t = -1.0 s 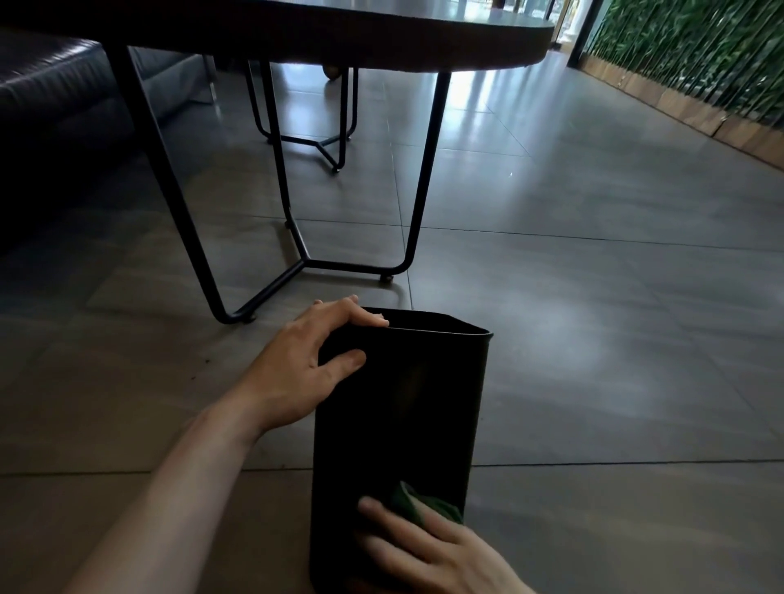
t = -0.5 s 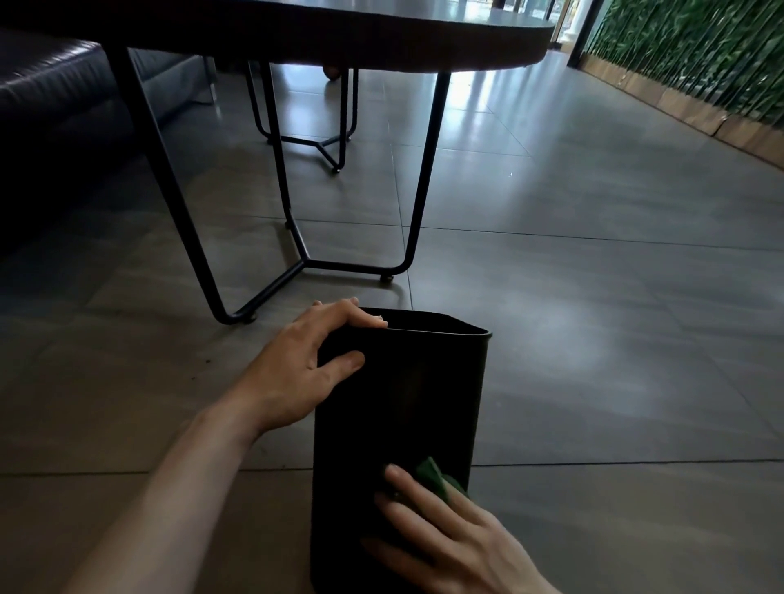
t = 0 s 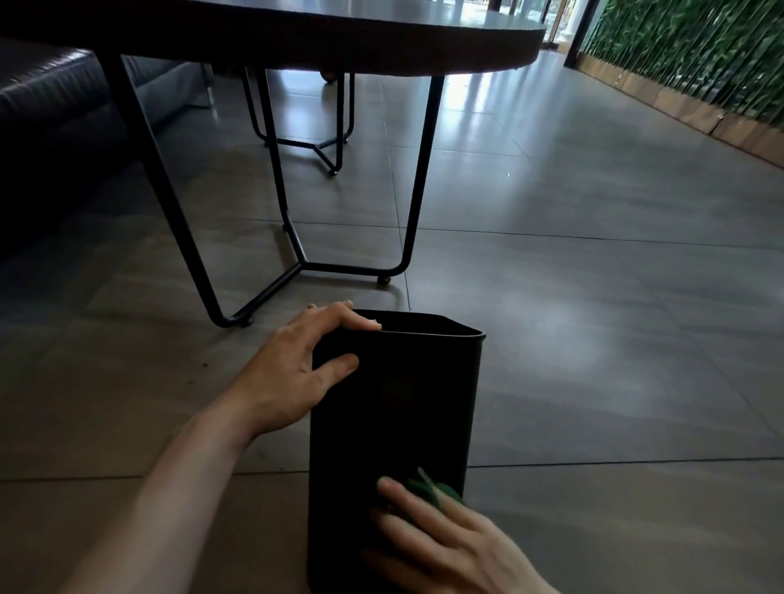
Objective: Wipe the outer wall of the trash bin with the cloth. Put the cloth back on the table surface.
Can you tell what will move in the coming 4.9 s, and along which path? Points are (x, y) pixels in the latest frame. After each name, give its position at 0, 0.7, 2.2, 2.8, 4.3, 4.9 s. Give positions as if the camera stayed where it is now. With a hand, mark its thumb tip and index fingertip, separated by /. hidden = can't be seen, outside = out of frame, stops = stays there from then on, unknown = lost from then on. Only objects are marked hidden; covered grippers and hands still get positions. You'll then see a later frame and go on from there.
black trash bin: (391, 443) (387, 455) (329, 446) (348, 422) (373, 427) (453, 351)
green cloth: (429, 492) (431, 341) (467, 423) (441, 479) (495, 361) (563, 306)
left hand: (355, 357)/(376, 328) (351, 361)/(375, 329) (293, 294)/(294, 296) (262, 358)/(272, 307) (262, 385)/(279, 339) (531, 262)/(502, 254)
right hand: (395, 546)/(361, 538) (411, 385)/(391, 352) (424, 372)/(438, 357) (404, 431)/(423, 416) (486, 349)/(491, 363) (591, 292)/(537, 269)

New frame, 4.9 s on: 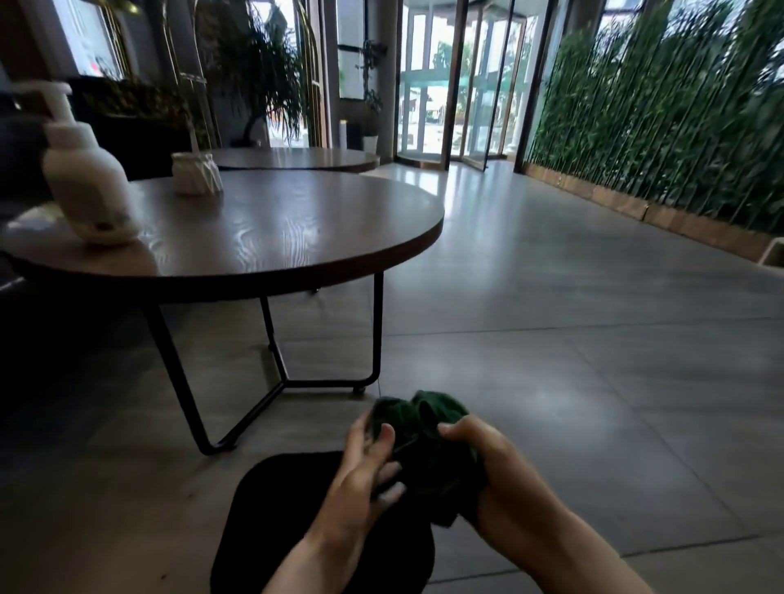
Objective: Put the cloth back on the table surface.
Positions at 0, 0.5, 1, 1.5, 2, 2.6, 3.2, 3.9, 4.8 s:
green cloth: (425, 451) (448, 430) (410, 419) (386, 375) outside hidden outside outside (357, 175)
left hand: (395, 427)/(396, 409) (413, 413)/(418, 387) (354, 405)/(374, 386) (312, 352)/(347, 335) outside unknown
right hand: (433, 444)/(411, 423) (478, 452)/(463, 409) (463, 415)/(444, 397) (454, 383)/(430, 353) outside unknown

